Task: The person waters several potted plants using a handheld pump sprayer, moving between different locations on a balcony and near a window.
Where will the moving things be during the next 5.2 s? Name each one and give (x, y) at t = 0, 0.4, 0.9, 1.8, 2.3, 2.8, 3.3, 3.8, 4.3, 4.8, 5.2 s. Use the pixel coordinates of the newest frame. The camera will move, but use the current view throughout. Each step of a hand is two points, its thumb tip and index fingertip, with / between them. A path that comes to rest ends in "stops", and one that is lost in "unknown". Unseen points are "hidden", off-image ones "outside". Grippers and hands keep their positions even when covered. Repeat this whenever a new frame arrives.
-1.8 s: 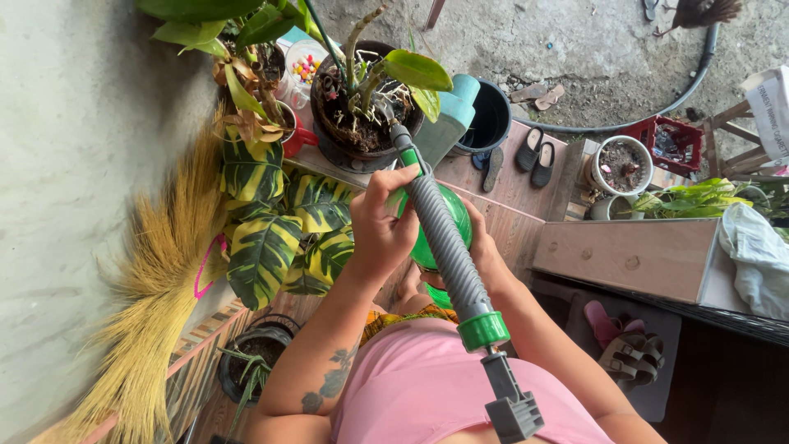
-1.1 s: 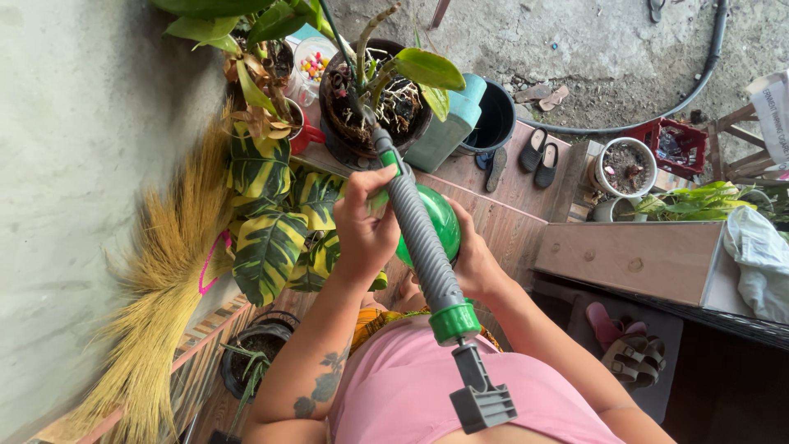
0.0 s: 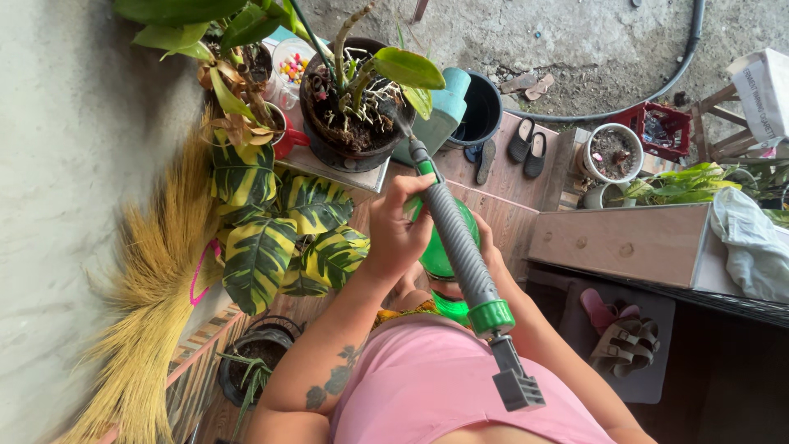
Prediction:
green bottle pump sprayer with grey barrel: (451, 236) (447, 231) (443, 248) (487, 224) (533, 96) (529, 39) (509, 13) (498, 9) (513, 34) (506, 27) (501, 45)
left hand: (436, 198)/(430, 179) (427, 189)/(420, 170) (425, 212)/(417, 197) (467, 187)/(459, 173) (515, 74)/(502, 59) (510, 22)/(494, 10) (484, 3)/outside outside (487, 24)/(470, 17) (481, 20)/(463, 12) (477, 48)/(458, 42)
right hand: (437, 285)/(476, 210) (432, 274)/(467, 201) (435, 297)/(462, 216) (475, 275)/(493, 196) (547, 150)/(504, 87) (556, 84)/(493, 36) (537, 57)/(473, 12) (530, 52)/(462, 9) (547, 70)/(484, 26) (537, 68)/(474, 28) (532, 75)/(469, 33)

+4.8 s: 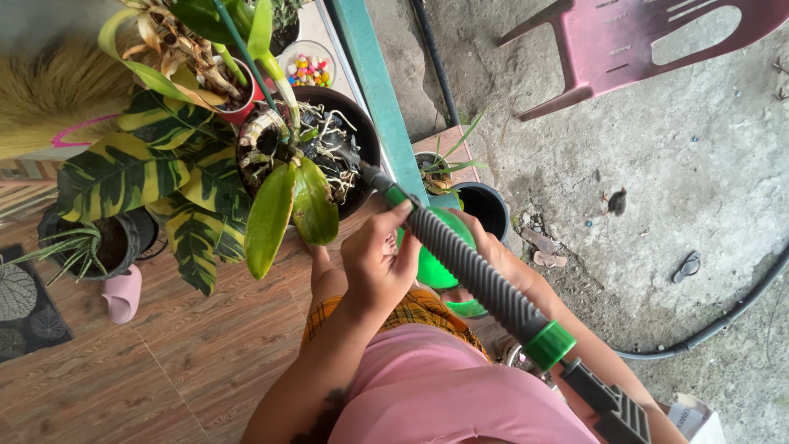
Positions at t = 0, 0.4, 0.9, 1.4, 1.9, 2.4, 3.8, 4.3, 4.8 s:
green bottle pump sprayer with grey barrel: (446, 249) (434, 254) (450, 265) (445, 274) (446, 275) (426, 267) (421, 262) (442, 258) (427, 272)
left hand: (420, 225)/(407, 205) (407, 237)/(394, 217) (425, 241)/(413, 227) (419, 252)/(410, 234) (422, 251)/(414, 234) (406, 247)/(392, 233) (392, 236)/(378, 220) (416, 233)/(404, 214) (402, 248)/(388, 236)
right hand: (444, 302)/(442, 211) (437, 301)/(432, 211) (455, 317)/(454, 228) (447, 321)/(451, 231) (446, 322)/(454, 232) (435, 312)/(438, 215) (432, 297)/(428, 206) (443, 307)/(446, 210) (435, 316)/(431, 219)

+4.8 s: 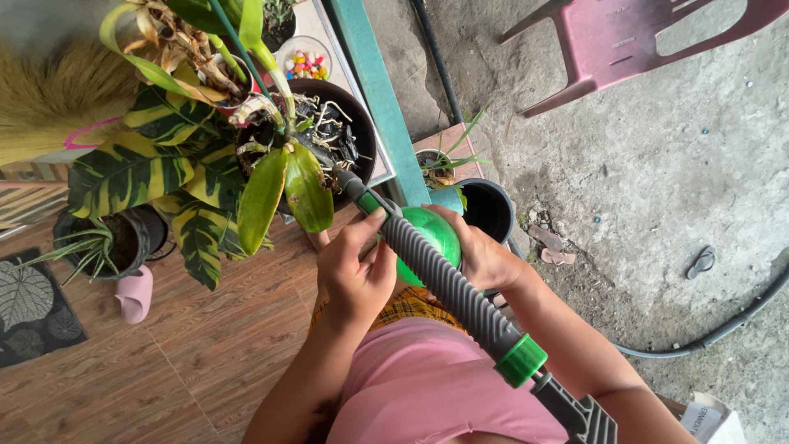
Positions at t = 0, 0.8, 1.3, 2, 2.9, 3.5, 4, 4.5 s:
green bottle pump sprayer with grey barrel: (422, 254) (433, 244) (436, 201) (440, 193) (370, 315) (235, 322) (226, 332) (212, 349)
left hand: (395, 229)/(381, 216) (408, 219)/(395, 202) (405, 169)/(390, 149) (407, 165)/(391, 146) (350, 284)/(348, 264) (233, 290)/(227, 272) (218, 284)/(206, 271) (202, 309)/(188, 300)
right hand: (432, 300)/(427, 204) (438, 295)/(434, 200) (439, 257)/(425, 171) (447, 260)/(430, 172) (339, 359)/(389, 290) (223, 345)/(295, 291) (198, 343)/(290, 293) (185, 360)/(276, 316)

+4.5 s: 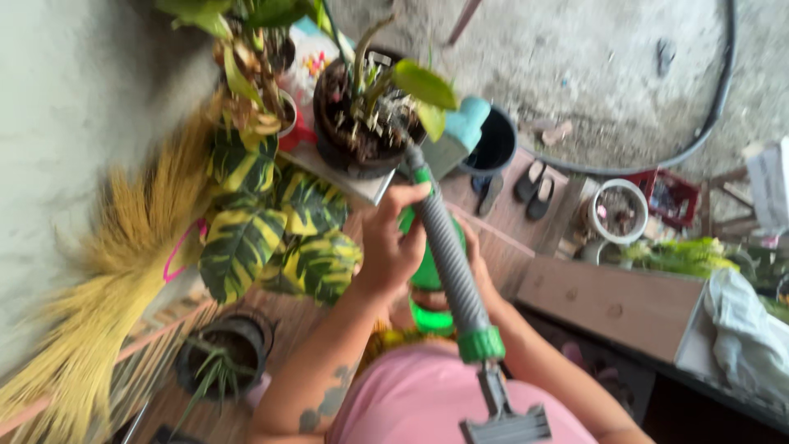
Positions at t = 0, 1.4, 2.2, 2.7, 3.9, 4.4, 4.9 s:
green bottle pump sprayer with grey barrel: (444, 249) (393, 266) (393, 263) (398, 265) (372, 270) (392, 267) (414, 257)
left hand: (428, 206)/(425, 190) (378, 217)/(376, 197) (385, 216)/(381, 197) (394, 220)/(390, 202) (364, 226)/(355, 210) (385, 219)/(377, 205) (408, 208)/(405, 191)
right hand: (417, 299)/(456, 215) (369, 309)/(421, 226) (370, 307)/(425, 227) (374, 309)/(429, 231) (368, 307)/(404, 231) (372, 311)/(421, 232) (386, 301)/(438, 225)

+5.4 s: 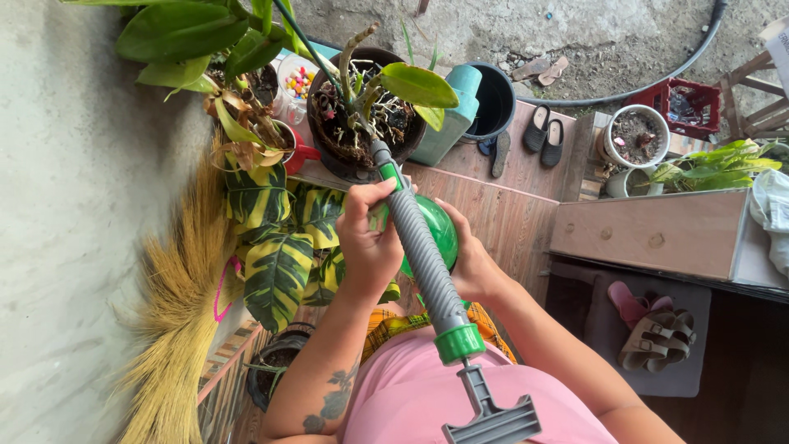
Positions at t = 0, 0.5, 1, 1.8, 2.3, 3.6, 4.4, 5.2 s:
green bottle pump sprayer with grey barrel: (420, 244) (407, 241) (393, 249) (445, 238) (438, 237) (438, 251) (442, 226) (461, 242)
left hand: (403, 200)/(392, 185) (394, 198)/(377, 182) (385, 210)/(362, 196) (434, 196)/(424, 181) (429, 197)/(416, 185) (433, 210)/(422, 199) (459, 180)/(452, 181) (437, 185)/(434, 188)
right hand: (416, 291)/(441, 199) (413, 278)/(431, 192) (407, 294)/(420, 203) (432, 285)/(465, 204) (434, 280)/(458, 204) (436, 290)/(459, 216) outside/(583, 379) (598, 441)/(614, 434)

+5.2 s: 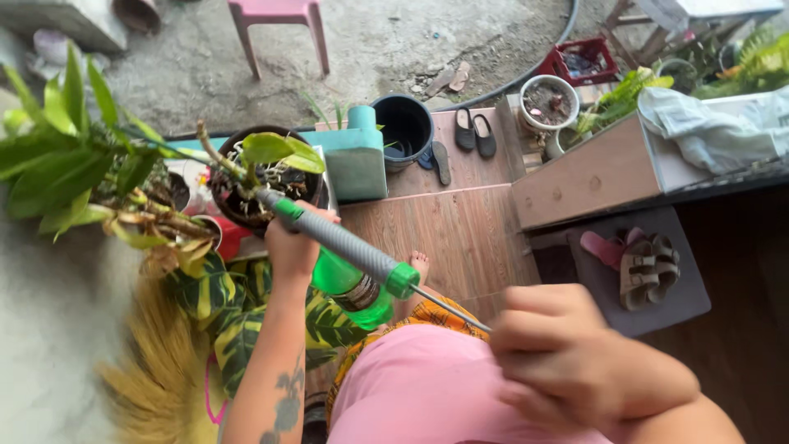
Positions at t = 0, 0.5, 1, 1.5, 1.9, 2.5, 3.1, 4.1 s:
green bottle pump sprayer with grey barrel: (345, 257) (337, 255) (330, 249) (333, 247) (335, 251) (378, 260) (353, 257) (351, 274)
left hand: (331, 217)/(331, 221) (328, 213)/(320, 216) (327, 207)/(316, 212) (331, 204)/(316, 212) (326, 207)/(318, 216) (369, 225)/(340, 220) (313, 235)/(301, 220) (315, 248)/(301, 237)
right hand: (481, 376)/(499, 365) (431, 318)/(432, 318) (432, 298)/(446, 305) (412, 301)/(427, 301) (426, 311)/(460, 317) (361, 308)/(365, 221) (365, 304)/(366, 224) (366, 316)/(365, 234)

